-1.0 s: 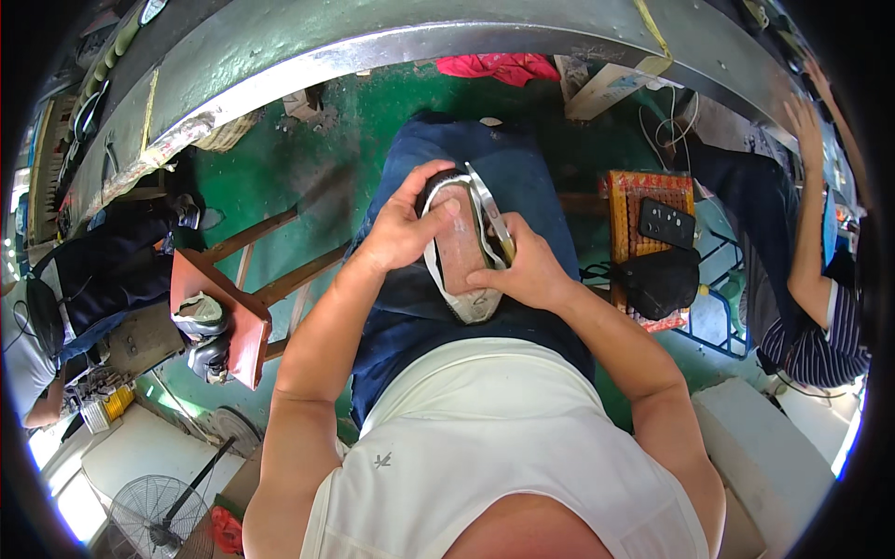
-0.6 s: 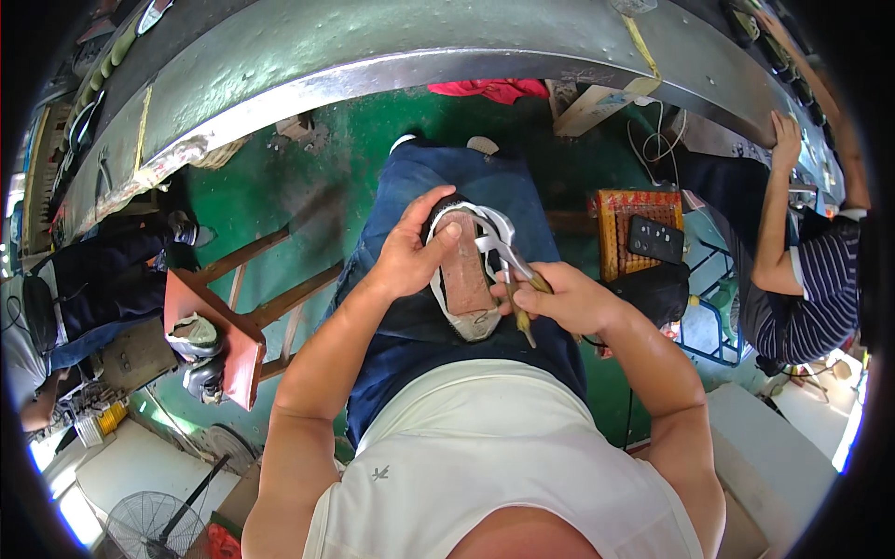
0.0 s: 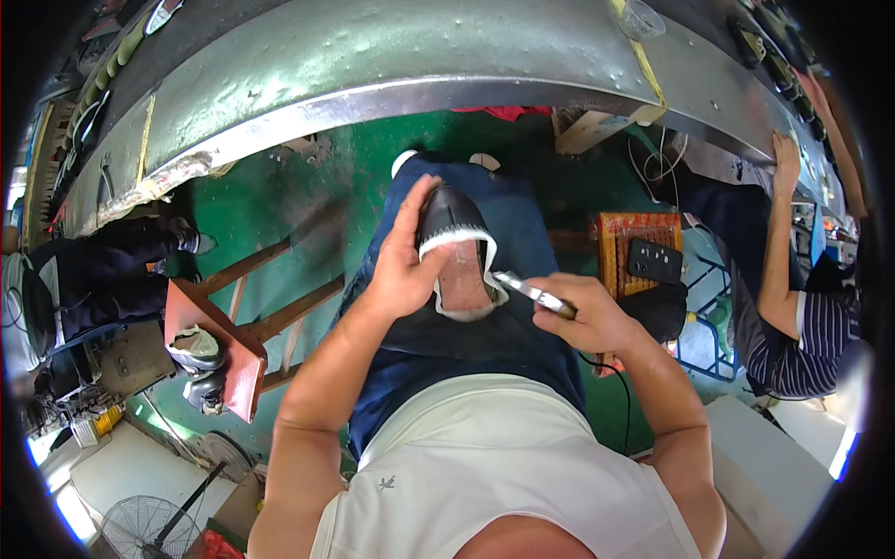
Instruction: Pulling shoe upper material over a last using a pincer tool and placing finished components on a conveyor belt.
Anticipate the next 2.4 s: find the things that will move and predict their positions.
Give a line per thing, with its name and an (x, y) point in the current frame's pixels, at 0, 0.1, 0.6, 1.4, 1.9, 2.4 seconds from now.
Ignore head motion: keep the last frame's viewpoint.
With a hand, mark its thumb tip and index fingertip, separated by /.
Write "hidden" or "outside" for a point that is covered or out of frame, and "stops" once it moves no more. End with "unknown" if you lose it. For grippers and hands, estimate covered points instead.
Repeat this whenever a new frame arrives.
black shoe upper on a last: (457, 252) (474, 262) (477, 309) (474, 255) (474, 238) (475, 238)
metal lasting pincers: (537, 295) (557, 259) (506, 254) (473, 184) (477, 171) (486, 173)
left hand: (457, 245)/(438, 183) (467, 283)/(448, 201) (474, 327)/(458, 272) (489, 273)/(449, 214) (479, 252)/(442, 189) (475, 249)/(447, 193)
right hand: (535, 310)/(527, 284) (534, 293)/(533, 267) (482, 286)/(483, 266) (470, 272)/(477, 205) (483, 263)/(477, 186) (476, 229)/(475, 183)

